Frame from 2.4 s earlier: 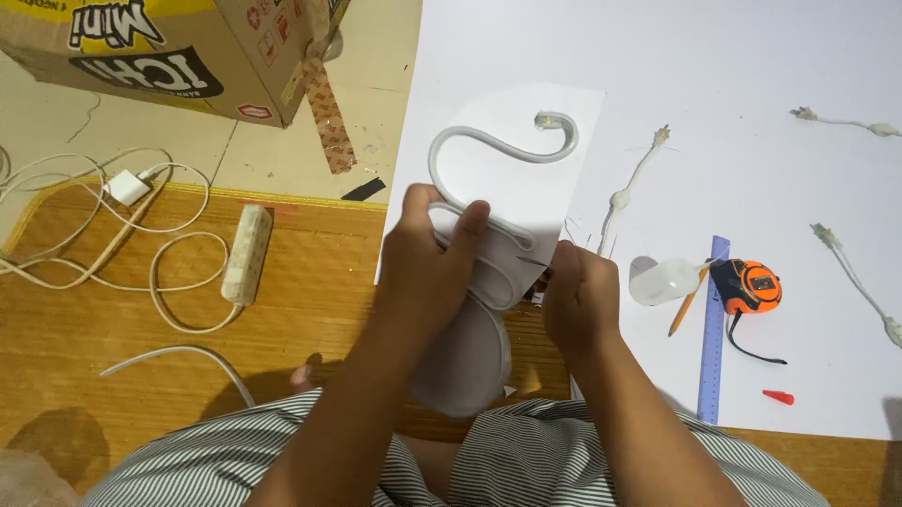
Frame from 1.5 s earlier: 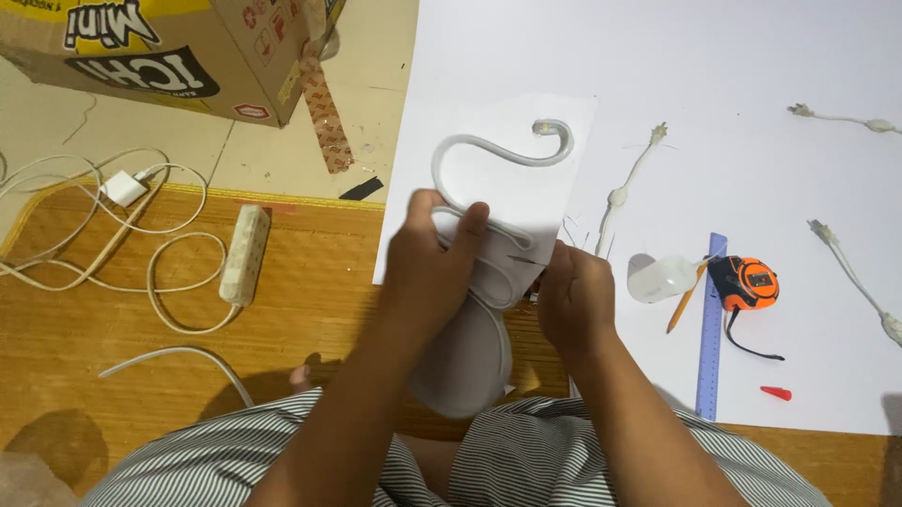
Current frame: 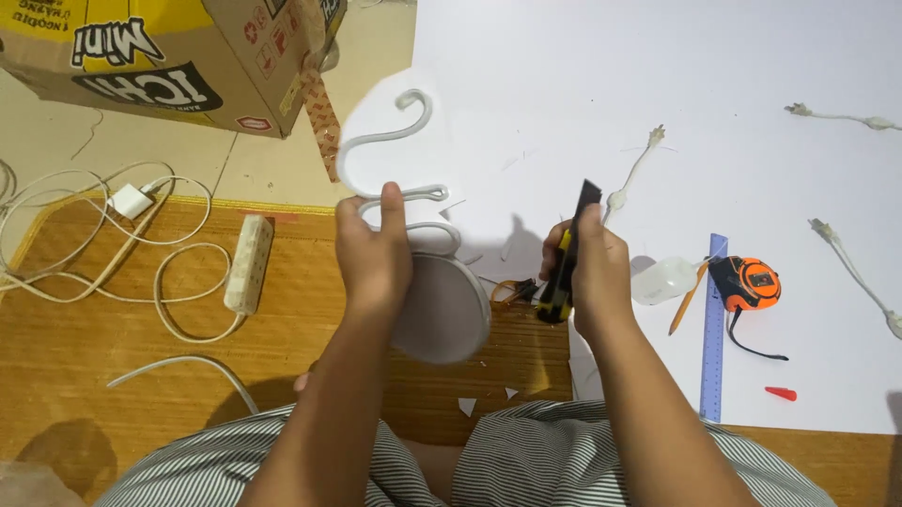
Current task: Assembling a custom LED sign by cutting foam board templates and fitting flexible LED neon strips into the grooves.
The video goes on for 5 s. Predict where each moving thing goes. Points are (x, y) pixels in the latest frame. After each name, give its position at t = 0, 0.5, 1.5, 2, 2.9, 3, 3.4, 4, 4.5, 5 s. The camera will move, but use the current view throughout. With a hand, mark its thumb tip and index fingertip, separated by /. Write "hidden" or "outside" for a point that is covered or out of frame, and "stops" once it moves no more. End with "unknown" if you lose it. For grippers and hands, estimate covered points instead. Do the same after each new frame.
white foam board sign with LED strip: (420, 232) (485, 242) (486, 276) (471, 257) (501, 267) (501, 267) (510, 279) (525, 292) (533, 308) (538, 315)
left hand: (382, 182)/(374, 203) (458, 209)/(453, 222) (470, 262)/(471, 257) (453, 201)/(450, 213) (488, 220)/(479, 230) (487, 219)/(479, 228) (495, 230)/(484, 235) (516, 242)/(496, 243) (533, 255)/(513, 252) (537, 266)/(517, 259)
right hand: (597, 203)/(550, 247) (532, 233)/(540, 238) (557, 239)/(570, 243) (540, 240)/(534, 224) (526, 274)/(531, 263) (527, 269)/(529, 262) (527, 268)/(528, 266) (551, 264)/(552, 271) stops

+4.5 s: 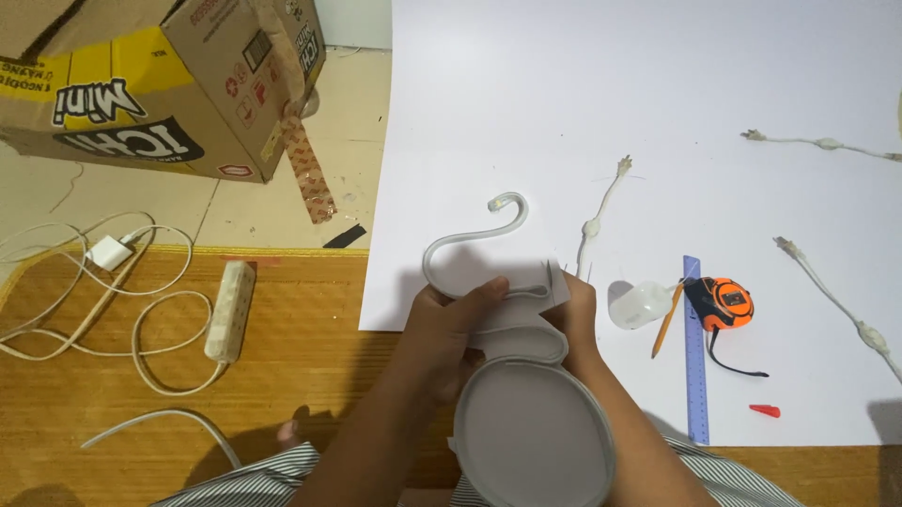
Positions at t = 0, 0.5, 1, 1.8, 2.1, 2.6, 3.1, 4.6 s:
white foam board sign with LED strip: (513, 335) (518, 342) (519, 348) (527, 357) (528, 362) (523, 378) (465, 325) (360, 303)
black and yellow utility knife: (551, 276) (555, 273) (553, 267) (561, 252) (563, 248) (572, 240) (566, 311) (511, 324)
left hand: (509, 285)/(492, 281) (514, 295)/(496, 287) (514, 301)/(496, 296) (526, 311)/(511, 311) (533, 319)/(520, 316) (549, 344)/(509, 334) (480, 275)/(453, 277) (464, 286)/(476, 295)
right hand: (535, 288)/(536, 293) (536, 290)/(539, 293) (536, 288)/(539, 291) (538, 290)/(542, 292) (542, 292)/(547, 294) (553, 285)/(558, 288) (536, 271)/(537, 279) (517, 243)/(510, 286)

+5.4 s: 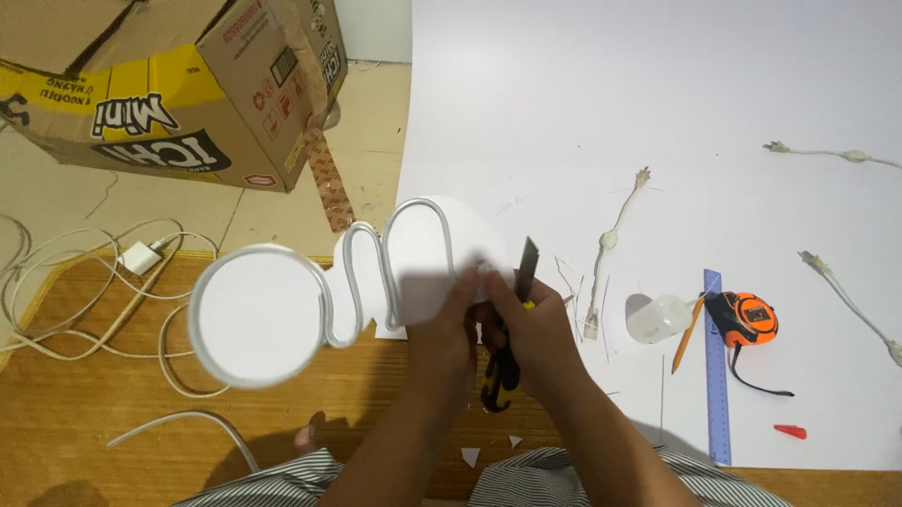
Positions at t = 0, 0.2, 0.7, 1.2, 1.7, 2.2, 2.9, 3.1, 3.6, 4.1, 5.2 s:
white foam board sign with LED strip: (352, 286) (353, 280) (380, 277) (389, 279) (398, 286) (401, 286) (405, 286) (406, 287) (401, 282) (398, 279) (377, 283)
black and yellow utility knife: (512, 324) (515, 316) (509, 307) (508, 305) (507, 306) (508, 305) (513, 301) (512, 300) (514, 303) (512, 302) (507, 317)
left hand: (469, 263)/(497, 277) (429, 255)/(451, 259) (422, 257)/(475, 247) (434, 253)/(486, 246) (447, 263)/(485, 256) (449, 262)/(484, 258) (452, 262)/(491, 262) (455, 255)/(494, 258) (459, 258)/(486, 273) (453, 263)/(486, 261) (444, 268)/(479, 259)
right hand: (498, 273)/(497, 300) (530, 276)/(506, 251) (498, 317)/(510, 231) (491, 312)/(518, 228) (490, 313)/(514, 232) (488, 308)/(511, 231) (490, 304)/(514, 234) (493, 306)/(512, 235) (494, 307)/(514, 218) (493, 308)/(509, 219) (494, 322)/(518, 234)

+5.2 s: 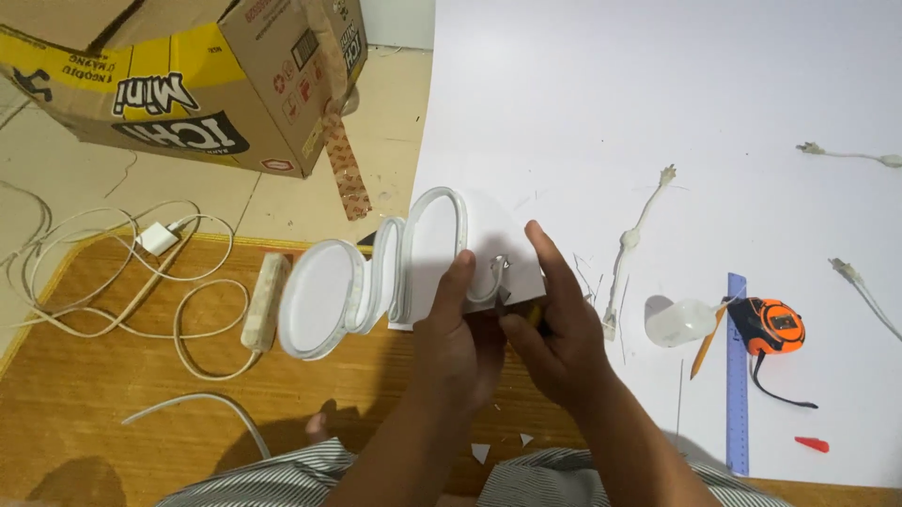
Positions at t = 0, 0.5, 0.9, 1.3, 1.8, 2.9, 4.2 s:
black and yellow utility knife: (527, 314) (525, 308) (530, 303) (516, 300) (530, 302) (520, 303) (541, 288)
left hand: (463, 262)/(498, 254) (480, 253)/(505, 246) (468, 254)/(490, 254) (464, 252)/(487, 248) (475, 256)/(497, 259) (467, 258)/(491, 247) (472, 279)/(490, 279)
right hand: (514, 319)/(541, 230) (520, 319)/(539, 228) (508, 308)/(531, 221) (503, 303)/(523, 229) (513, 303)/(535, 223) (527, 296)/(532, 232) (552, 289)/(541, 235)

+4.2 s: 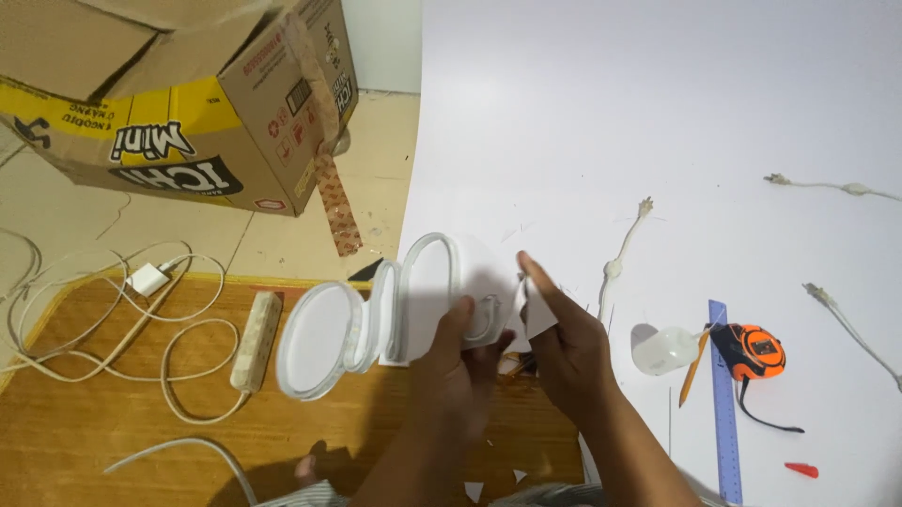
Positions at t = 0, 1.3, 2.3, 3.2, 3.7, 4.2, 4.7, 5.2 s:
white foam board sign with LED strip: (392, 313) (408, 295) (497, 336) (502, 310) (402, 260) (397, 275) (406, 278) (399, 273)
black and yellow utility knife: (527, 313) (577, 336) (610, 301) (610, 309) (546, 345) (523, 334) stops
left hand: (461, 304)/(479, 304) (447, 313)/(480, 298) (497, 317)/(487, 315) (476, 286)/(442, 262) (467, 292)/(463, 279) (429, 288)/(433, 280) (424, 288)/(449, 287) (426, 286)/(451, 287)
right hand: (538, 313)/(526, 262) (560, 293)/(558, 297) (564, 276)/(573, 260) (560, 285)/(567, 282) (538, 282)/(531, 295) (509, 348)/(506, 313) (500, 352)/(515, 261) (507, 344)/(517, 257)

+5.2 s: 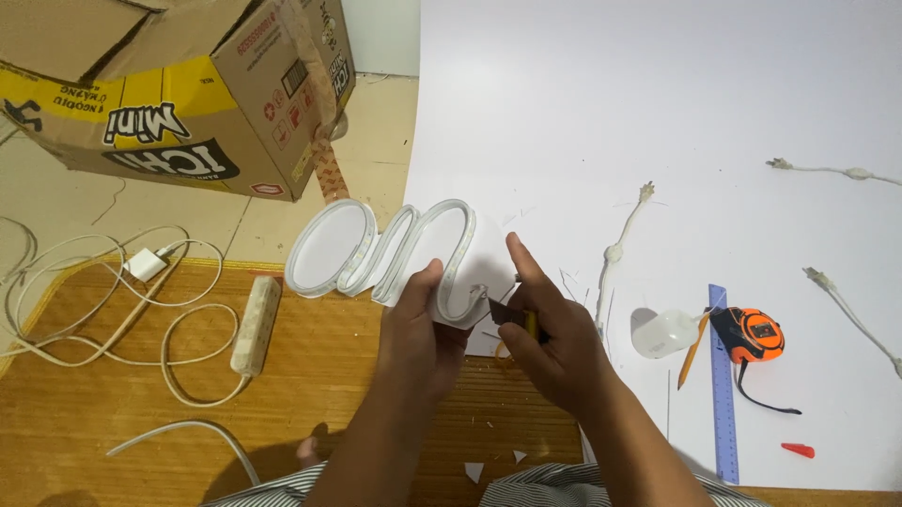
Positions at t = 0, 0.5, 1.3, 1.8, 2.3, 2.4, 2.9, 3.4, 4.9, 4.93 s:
white foam board sign with LED strip: (397, 256) (402, 258) (316, 253) (445, 261) (537, 292) (532, 307) (477, 287) (435, 264) (480, 277) (480, 277)
black and yellow utility knife: (524, 323) (514, 314) (560, 343) (581, 322) (667, 300) (647, 298) (606, 315) (578, 290) (541, 307) (541, 307)
left hand: (425, 269)/(450, 271) (434, 272)/(453, 271) (400, 256)/(382, 250) (384, 254)/(430, 246) (437, 260)/(399, 240) (478, 290)/(454, 258) (449, 272)/(450, 293) (388, 256)/(415, 279) (442, 257)/(435, 240) (442, 257)/(436, 241)
right hand: (507, 327)/(518, 239) (507, 325)/(513, 238) (550, 292)/(525, 252) (585, 262)/(587, 272) (665, 252)/(666, 253) (625, 261)/(630, 262) (629, 267)/(620, 262) (573, 268)/(562, 265) (528, 313)/(524, 314) (527, 312)/(524, 313)

